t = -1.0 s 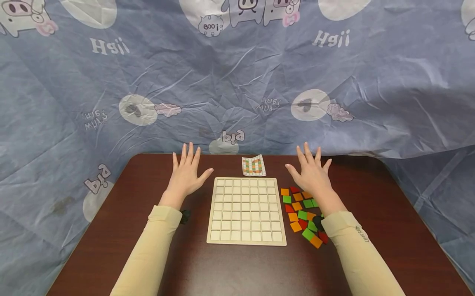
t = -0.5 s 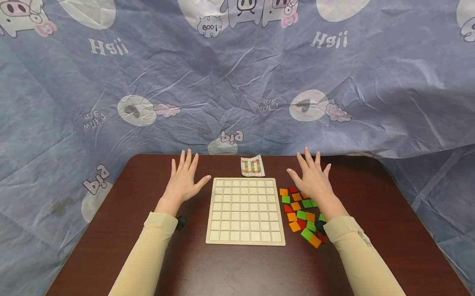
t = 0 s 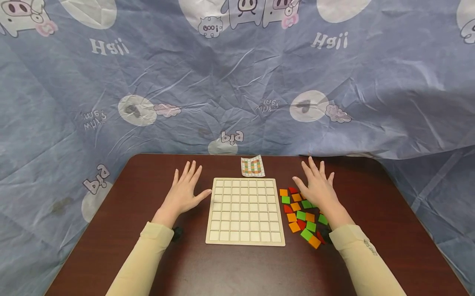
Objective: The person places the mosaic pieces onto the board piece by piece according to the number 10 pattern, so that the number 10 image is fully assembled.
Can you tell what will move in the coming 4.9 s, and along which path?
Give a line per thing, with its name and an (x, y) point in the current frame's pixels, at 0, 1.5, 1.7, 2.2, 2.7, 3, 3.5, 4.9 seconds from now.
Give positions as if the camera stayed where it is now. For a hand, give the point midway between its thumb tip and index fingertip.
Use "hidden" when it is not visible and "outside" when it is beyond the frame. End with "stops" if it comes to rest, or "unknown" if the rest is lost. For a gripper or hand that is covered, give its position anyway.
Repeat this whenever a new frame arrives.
orange square tile: hidden (302, 194) (303, 194) (303, 193) (303, 194) (302, 194) (294, 185) (218, 188)
right hand: (304, 170) (307, 191) (307, 193) (309, 194) (309, 196) (309, 196) (299, 186) (223, 186)

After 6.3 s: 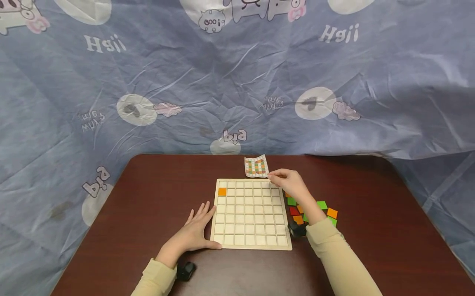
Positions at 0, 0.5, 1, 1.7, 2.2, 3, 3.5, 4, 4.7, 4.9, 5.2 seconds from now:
green square tile: (321, 205) (321, 205) (321, 205) (325, 206) (309, 191) (238, 185) (230, 190) stops
right hand: (274, 175) (314, 185) (323, 202) (327, 208) (314, 189) (244, 183) (235, 189) (236, 191) (257, 184) (271, 182) (311, 186)

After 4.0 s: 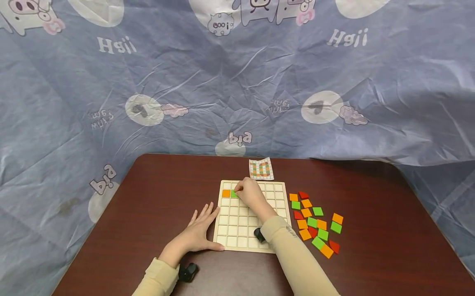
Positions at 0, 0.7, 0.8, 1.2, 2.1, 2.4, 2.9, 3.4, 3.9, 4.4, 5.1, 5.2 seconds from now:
orange square tile: (338, 219) (338, 219) (338, 219) (338, 219) (338, 220) (341, 220) (343, 215) (309, 193) (264, 193) (242, 195) (234, 201) (234, 202)
right hand: (240, 193) (261, 186) (275, 185) (316, 190) (340, 220) (341, 221) (342, 216) (310, 194) (269, 192) (246, 194) (239, 201) (239, 201)

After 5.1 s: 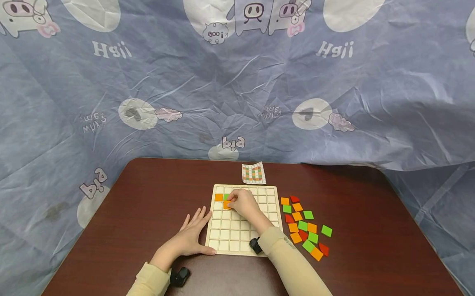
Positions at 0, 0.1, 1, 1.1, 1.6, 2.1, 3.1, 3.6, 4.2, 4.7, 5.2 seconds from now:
green square tile: (308, 215) (308, 215) (308, 215) (308, 215) (308, 215) (308, 215) (310, 215) (310, 211) (277, 202) (249, 200) (230, 210)
right hand: (232, 204) (232, 204) (238, 203) (243, 201) (284, 193) (312, 201) (313, 216) (311, 213) (284, 202) (255, 200) (236, 208)

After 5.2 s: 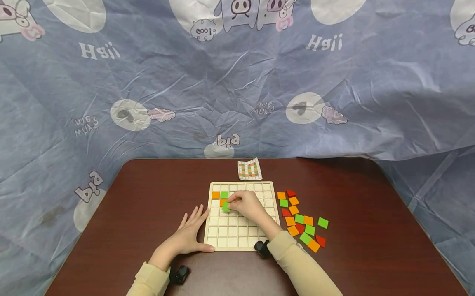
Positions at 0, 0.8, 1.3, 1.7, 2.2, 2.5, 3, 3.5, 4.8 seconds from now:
green square tile: (323, 223) (323, 223) (323, 223) (323, 223) (323, 223) (323, 223) (323, 223) (323, 221) (293, 195)
right hand: (232, 205) (229, 209) (229, 211) (235, 203) (270, 189) (295, 191) (322, 205) (324, 219) (295, 198)

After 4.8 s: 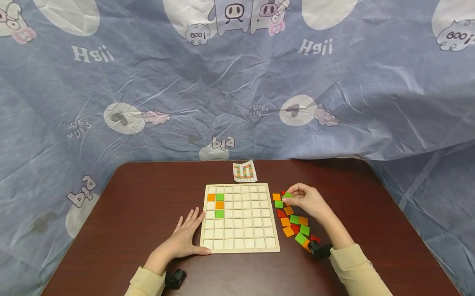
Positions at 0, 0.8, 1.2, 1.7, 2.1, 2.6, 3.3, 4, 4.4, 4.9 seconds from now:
green square tile: (288, 196) (235, 198) (220, 215) (217, 222) stops
right hand: (290, 198) (239, 198) (225, 213) (222, 222) (223, 222) (224, 222) (256, 203) (293, 201) (301, 210) (306, 219)

